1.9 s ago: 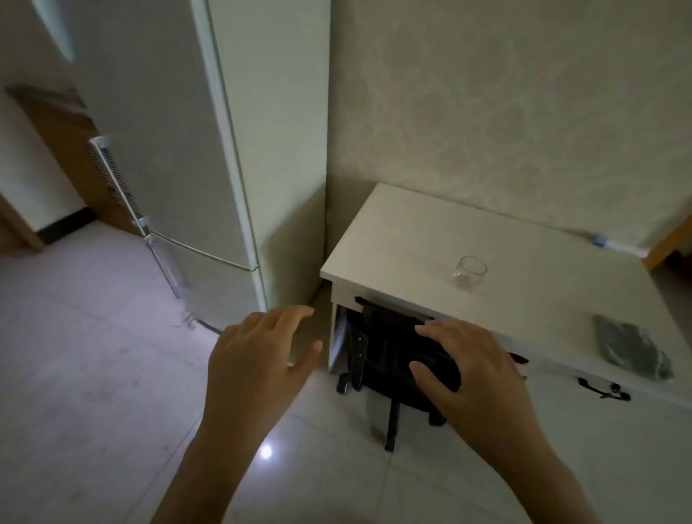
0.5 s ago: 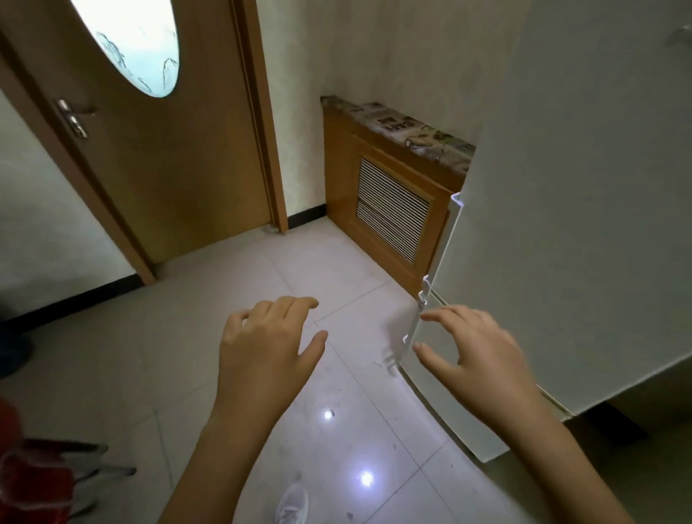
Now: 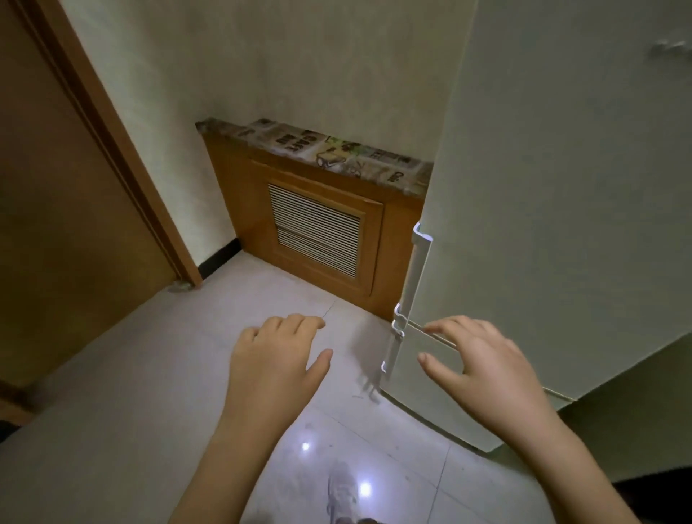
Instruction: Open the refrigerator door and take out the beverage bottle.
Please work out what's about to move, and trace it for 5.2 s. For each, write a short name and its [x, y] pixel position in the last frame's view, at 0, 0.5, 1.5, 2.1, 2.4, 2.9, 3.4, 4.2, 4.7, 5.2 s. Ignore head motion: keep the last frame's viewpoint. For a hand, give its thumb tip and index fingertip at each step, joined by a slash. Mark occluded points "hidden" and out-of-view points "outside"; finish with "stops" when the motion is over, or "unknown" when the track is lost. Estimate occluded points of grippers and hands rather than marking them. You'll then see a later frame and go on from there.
upper refrigerator door: [557, 205] [557, 205] [622, 158] [601, 170] [600, 242] [671, 316] outside outside outside outside
clear bottle of dark red drink: hidden hidden hidden hidden [465, 127] [465, 127] [465, 127] [591, 313] [558, 324] [467, 356]
white bottle cap: hidden hidden hidden hidden [484, 103] [484, 103] [484, 103] [683, 274] [690, 289] [552, 347]
left hand: [324, 358]/[313, 330] [357, 213]/[354, 202] [433, 164]/[451, 109] [434, 162]/[452, 97] [417, 208]/[459, 147] [464, 262]/[503, 209] [547, 341]/[613, 216] [606, 388]/[669, 322] [571, 441]/outside [475, 507]/[632, 503]
right hand: [420, 351]/[420, 326] [392, 224]/[400, 219] [406, 219]/[421, 221] [402, 247]/[402, 245] [404, 261]/[400, 286] [452, 301]/[509, 289] [572, 453]/outside outside outside outside

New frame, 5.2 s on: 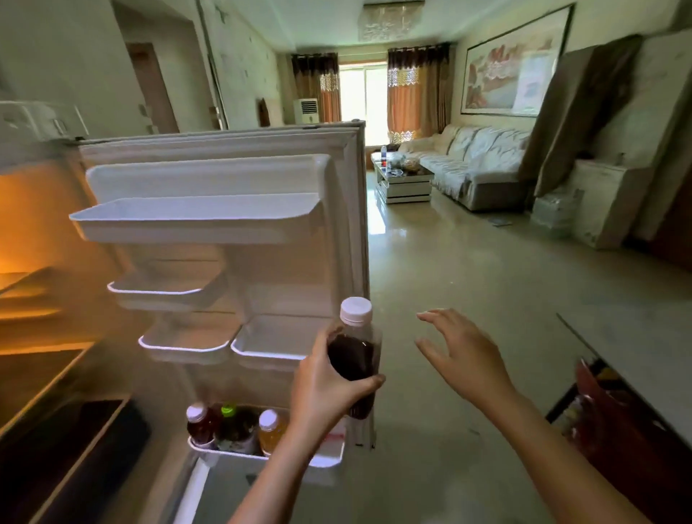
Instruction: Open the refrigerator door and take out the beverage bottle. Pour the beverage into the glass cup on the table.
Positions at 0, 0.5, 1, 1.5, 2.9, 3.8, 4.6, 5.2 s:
clear bottle of dark red drink: [354, 359] [489, 382] [556, 340] [471, 259] [288, 227] [234, 244] [221, 243] [218, 244]
white bottle cap: [356, 310] [498, 340] [556, 307] [471, 238] [283, 218] [224, 232] [212, 233] [208, 233]
left hand: [384, 381]/[349, 329] [499, 415]/[454, 350] [560, 375]/[511, 332] [479, 284]/[446, 262] [302, 225]/[280, 221] [244, 230]/[225, 231] [230, 234]/[212, 233] [228, 234]/[208, 233]
right hand: [418, 341]/[418, 318] [534, 400]/[525, 374] [594, 375]/[574, 356] [501, 276]/[491, 274] [304, 208]/[297, 211] [222, 215]/[224, 217] [212, 224]/[210, 222] [208, 221]/[203, 222]

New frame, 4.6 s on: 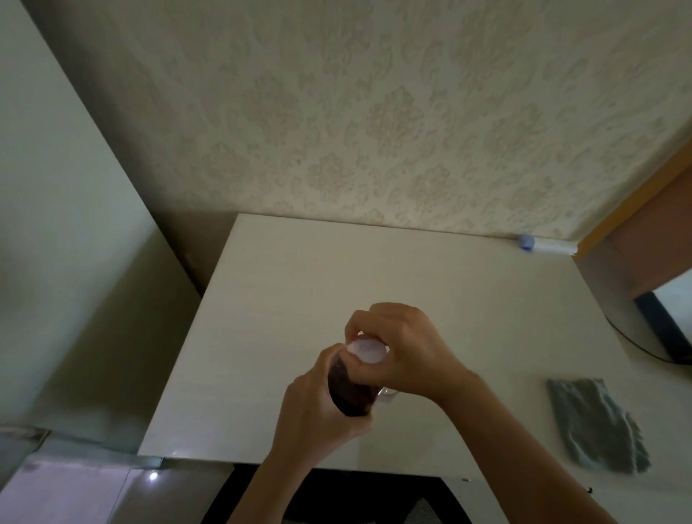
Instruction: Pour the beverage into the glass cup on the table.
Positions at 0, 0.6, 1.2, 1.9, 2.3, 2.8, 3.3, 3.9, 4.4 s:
clear bottle of dark red drink: [354, 381] [348, 372] [357, 370] [348, 373] [342, 376] [330, 374] [330, 369] [343, 371] [343, 382]
white bottle cap: [368, 349] [368, 333] [383, 339] [426, 386] [425, 410] hidden hidden hidden hidden
small clear glass cup: [386, 391] [386, 391] [386, 391] [386, 391] [386, 391] [386, 391] [380, 377] [386, 359] [384, 359]
left hand: [377, 412]/[357, 352] [371, 404]/[350, 341] [373, 404]/[358, 341] [363, 408]/[344, 348] [356, 410]/[336, 349] [347, 406]/[324, 348] [343, 400]/[325, 346] [345, 400]/[335, 342] [345, 412]/[332, 361]
right hand: [346, 352]/[353, 342] [347, 335]/[353, 316] [363, 363]/[350, 305] [409, 397]/[424, 376] [410, 422]/[417, 396] [392, 400]/[401, 347] [379, 400]/[373, 355] [387, 382]/[378, 331] [380, 379]/[375, 328]

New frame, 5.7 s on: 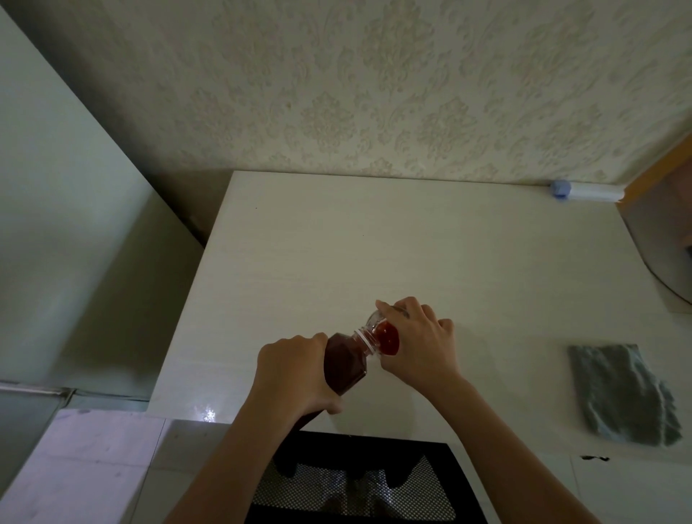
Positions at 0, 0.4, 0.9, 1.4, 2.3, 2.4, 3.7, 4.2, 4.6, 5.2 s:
clear bottle of dark red drink: [338, 365] [347, 357] [346, 334] [345, 333] [346, 338] [345, 338] [342, 344] stops
white bottle cap: hidden hidden [423, 373] [423, 373] [423, 373] [423, 373] [344, 316] [342, 332] stops
small clear glass cup: [386, 332] [397, 330] [411, 327] [405, 338] stops
left hand: [338, 399]/[326, 344] [351, 388]/[344, 321] [364, 360]/[345, 308] [364, 358]/[342, 310] [370, 367]/[343, 315] [368, 367]/[342, 317] [362, 366]/[337, 325] [359, 361]/[337, 323] stops
right hand: [381, 352]/[380, 301] [381, 345]/[392, 297] [395, 338]/[412, 298] [389, 350]/[405, 316] [393, 375]/[422, 307] [402, 380]/[431, 316] [340, 334]/[354, 314] [345, 343]/[335, 310] [339, 344]/[346, 318] [328, 347]/[340, 323]

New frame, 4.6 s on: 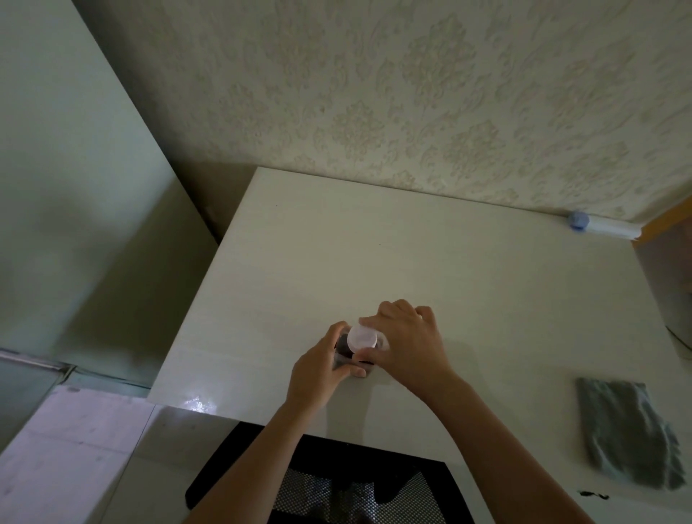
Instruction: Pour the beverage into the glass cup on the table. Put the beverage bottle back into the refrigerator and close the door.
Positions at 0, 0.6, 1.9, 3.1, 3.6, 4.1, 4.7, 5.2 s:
clear bottle of dark red drink: [354, 351] [354, 350] [353, 350] [300, 349] outside hidden hidden hidden
white bottle cap: [362, 338] [361, 337] [360, 335] [297, 328] outside hidden hidden hidden
left hand: [367, 371]/[350, 325] [366, 370]/[350, 326] [372, 373]/[347, 351] [311, 370]/[284, 329] outside unknown
right hand: [356, 350]/[364, 324] [344, 351]/[358, 329] [343, 337]/[369, 336] [365, 363]/[374, 323] outside/[259, 487] outside unknown

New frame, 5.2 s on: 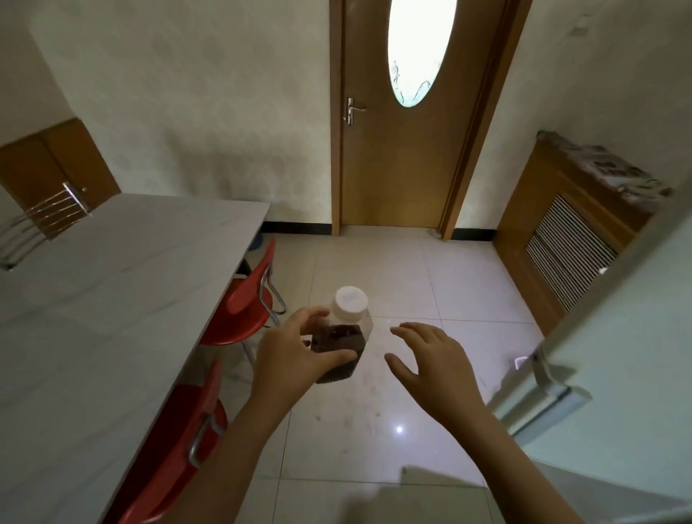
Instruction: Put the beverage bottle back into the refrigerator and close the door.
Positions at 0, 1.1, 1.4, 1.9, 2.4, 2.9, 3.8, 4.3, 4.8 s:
upper refrigerator door: [627, 362] [627, 362] [627, 362] [627, 362] [627, 362] [627, 362] [627, 362] outside outside
clear bottle of dark red drink: [341, 338] [495, 203] [546, 196] [621, 195] [667, 202] outside outside stops
white bottle cap: [349, 303] [511, 182] [567, 176] [652, 181] outside outside outside stops
left hand: [353, 357]/[330, 313] [493, 211]/[503, 190] [540, 205]/[558, 186] [605, 196]/[643, 189] [645, 200]/outside outside [591, 257]/[610, 273] [633, 222]/[649, 235] [630, 158]/[691, 117]
right hand: [388, 357]/[394, 332] [500, 220]/[516, 221] [546, 224]/[565, 227] [579, 224]/[597, 240] [587, 238]/[603, 259] [621, 243]/[631, 263] [584, 245]/[587, 265] [590, 232]/[605, 249] [603, 202]/[628, 205]

